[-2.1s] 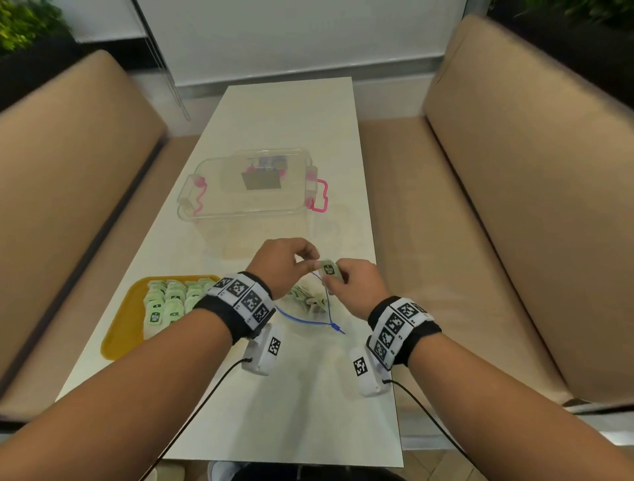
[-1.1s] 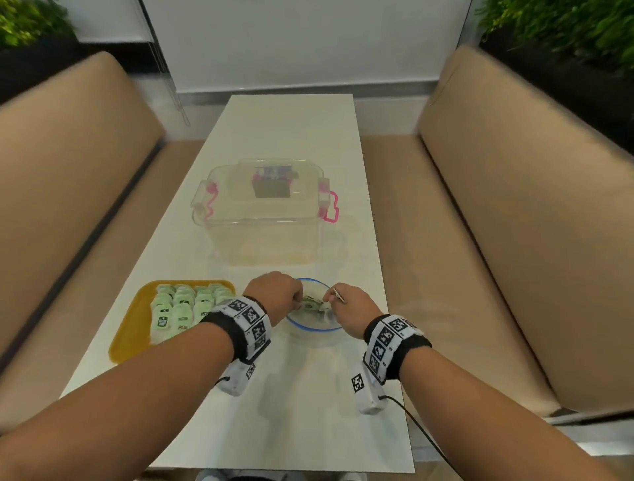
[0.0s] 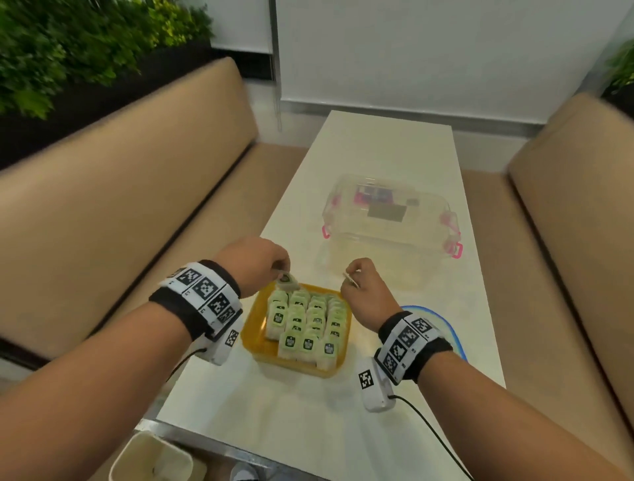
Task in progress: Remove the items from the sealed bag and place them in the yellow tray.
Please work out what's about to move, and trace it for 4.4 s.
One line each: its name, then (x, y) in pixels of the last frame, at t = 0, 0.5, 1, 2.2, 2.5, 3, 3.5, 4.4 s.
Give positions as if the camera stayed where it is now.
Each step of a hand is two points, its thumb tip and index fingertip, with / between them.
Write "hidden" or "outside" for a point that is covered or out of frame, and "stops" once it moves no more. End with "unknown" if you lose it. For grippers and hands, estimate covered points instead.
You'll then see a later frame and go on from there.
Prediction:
clear zip bag with blue seal: (436, 330) (436, 330) (436, 330) (436, 330) (455, 339) (457, 363) (478, 358) (482, 362)
pale green tea bag: (351, 279) (340, 277) (315, 284) hidden hidden hidden hidden hidden
left hand: (281, 268)/(285, 270) (270, 305)/(274, 311) (317, 274)/(316, 274) (340, 293)/(337, 289) (415, 324)/(421, 322) (419, 381)/(411, 331) (460, 383)/(436, 360) (443, 343)/(434, 332)
right hand: (346, 284)/(346, 274) (335, 283)/(333, 285) (312, 290)/(316, 301) (396, 303)/(398, 286) (447, 339)/(443, 333) (452, 382)/(446, 339) (445, 376)/(446, 341) (478, 341)/(470, 355)

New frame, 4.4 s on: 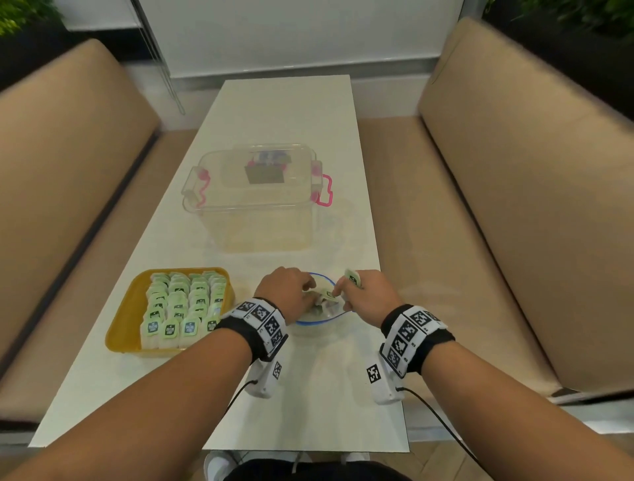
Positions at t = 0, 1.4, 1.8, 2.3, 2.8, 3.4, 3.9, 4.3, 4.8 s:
clear zip bag with blue seal: (321, 300) (199, 297) stops
pale green tea bag: (353, 278) (242, 251) (185, 262) (164, 272) (184, 265) (185, 268) (172, 267) hidden hidden
pale green tea bag: hidden (202, 257) (151, 278) (127, 270) (135, 334) (138, 324) (138, 324) hidden hidden
left hand: (317, 292)/(313, 283) (198, 263)/(204, 247) (150, 278)/(163, 268) (131, 265)/(135, 263) (132, 329)/(137, 323) (161, 308)/(164, 289) (162, 261)/(165, 260) (135, 331)/(141, 323) (178, 287)/(181, 280)
right hand: (343, 281)/(337, 296) (220, 257)/(221, 258) (177, 272)/(172, 287) (138, 284)/(148, 284) (179, 271)/(181, 272) (186, 275)/(184, 277) (178, 278)/(185, 273) (216, 297)/(226, 271) (250, 268)/(244, 258)

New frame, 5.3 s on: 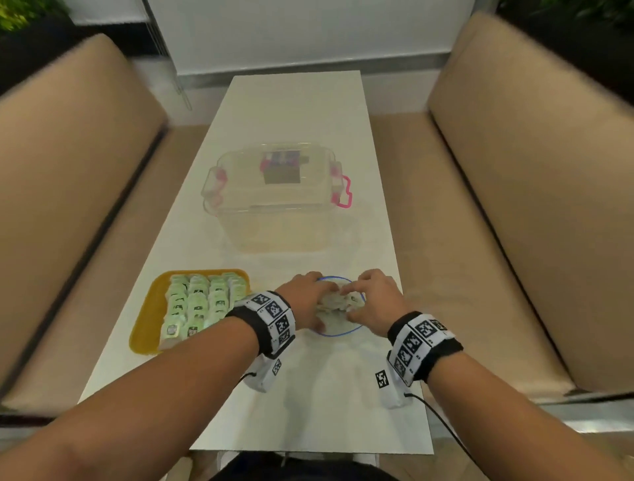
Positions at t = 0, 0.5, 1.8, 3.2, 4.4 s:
clear zip bag with blue seal: (337, 307) (346, 317) (325, 307) stops
pale green tea bag: hidden hidden (359, 285) hidden (232, 271)
pale green tea bag: hidden hidden (317, 290) (184, 257) hidden
left hand: (322, 331)/(335, 290) (335, 344)/(333, 291) (310, 286)/(310, 287) (172, 247)/(178, 248) (226, 264)/(226, 261)
right hand: (347, 314)/(341, 291) (351, 338)/(354, 292) (351, 296)/(344, 280) (245, 242)/(242, 255) (228, 272)/(235, 276)

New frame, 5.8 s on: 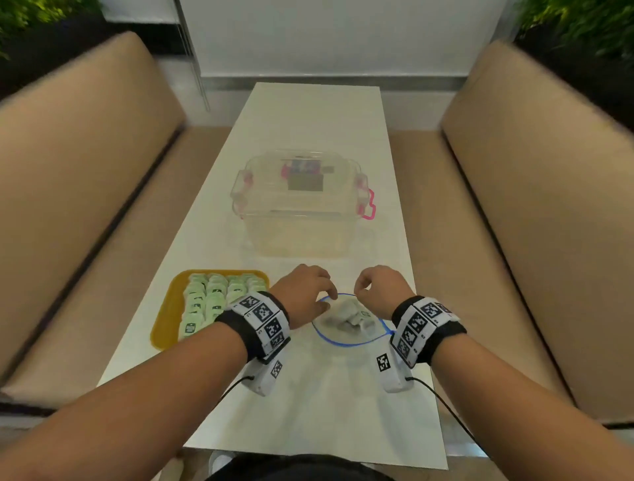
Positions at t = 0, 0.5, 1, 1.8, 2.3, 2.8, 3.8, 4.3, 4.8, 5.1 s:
clear zip bag with blue seal: (350, 320) (350, 326) (345, 330) (347, 337) stops
pale green tea bag: hidden hidden hidden (358, 300) (379, 286) (356, 271) (290, 266) (259, 264) (229, 273) (222, 288)
pale green tea bag: hidden hidden hidden hidden hidden (325, 269) (186, 334) hidden hidden hidden
left hand: (328, 304)/(335, 295) (347, 348)/(350, 291) (346, 325)/(346, 311) (357, 298)/(356, 296) (342, 309)/(340, 310) (312, 265)/(314, 263) (191, 332)/(192, 325) (187, 329)/(194, 319) (226, 272)/(222, 269) (213, 286)/(215, 288)
right hand: (363, 290)/(356, 293) (368, 347)/(368, 302) (362, 345)/(364, 303) (364, 303)/(358, 296) (380, 282)/(372, 287) (333, 278)/(341, 276) (258, 268)/(260, 263) (259, 269)/(258, 272) (229, 281)/(236, 291) (242, 286)/(248, 277)

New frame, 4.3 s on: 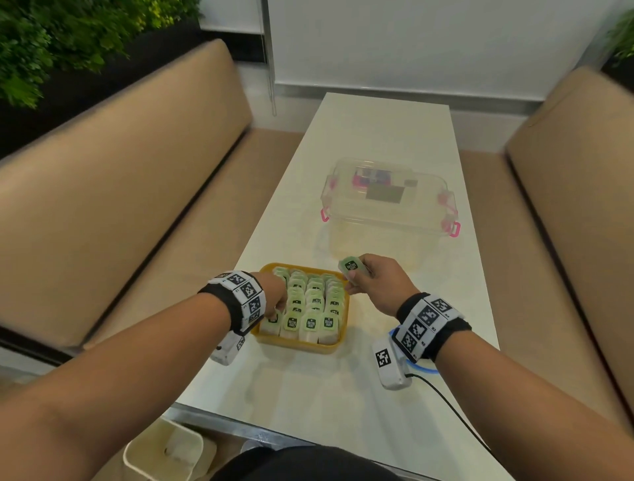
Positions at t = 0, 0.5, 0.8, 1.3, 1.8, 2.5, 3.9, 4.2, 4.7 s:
clear zip bag with blue seal: (418, 361) (418, 361) (418, 361) (418, 361) (418, 361) (433, 352) (429, 343) stops
pale green tea bag: (352, 266) (326, 271) (316, 284) hidden hidden hidden hidden hidden hidden
pale green tea bag: hidden hidden hidden hidden hidden hidden (479, 317) (458, 305) (419, 284)
pale green tea bag: hidden hidden hidden hidden hidden hidden hidden (438, 307) (401, 291)
left hand: (273, 318)/(277, 309) (325, 269)/(320, 266) (308, 281)/(310, 282) (289, 323)/(293, 314) (405, 314)/(408, 310) (423, 373)/(415, 328) (424, 329)/(428, 332) (438, 307)/(433, 311) (395, 291)/(401, 271)
right hand: (351, 270)/(349, 274) (324, 278)/(329, 289) (332, 285)/(336, 276) (336, 316)/(345, 277) (434, 310)/(433, 304) (446, 368)/(441, 325) (476, 324)/(466, 320) (443, 296)/(446, 324) (393, 291)/(401, 290)

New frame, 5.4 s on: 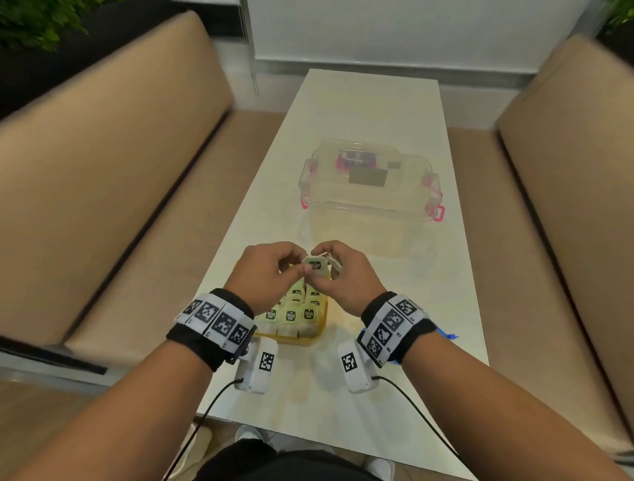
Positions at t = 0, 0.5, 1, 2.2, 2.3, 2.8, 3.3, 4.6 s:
pale green tea bag: (335, 263) (338, 261) (337, 263) (258, 261) (257, 263) hidden hidden hidden
left hand: (309, 266)/(308, 264) (303, 314)/(304, 314) (327, 281)/(319, 271) (262, 253)/(261, 256) (255, 251)/(259, 253) (252, 315)/(254, 297) (253, 319)/(258, 293) (420, 340)/(424, 333)
right hand: (305, 272)/(314, 255) (335, 264)/(340, 266) (332, 263)/(334, 262) (261, 267)/(266, 271) (269, 271)/(273, 266) (324, 296)/(327, 261) (329, 276)/(343, 250) (437, 354)/(425, 320)

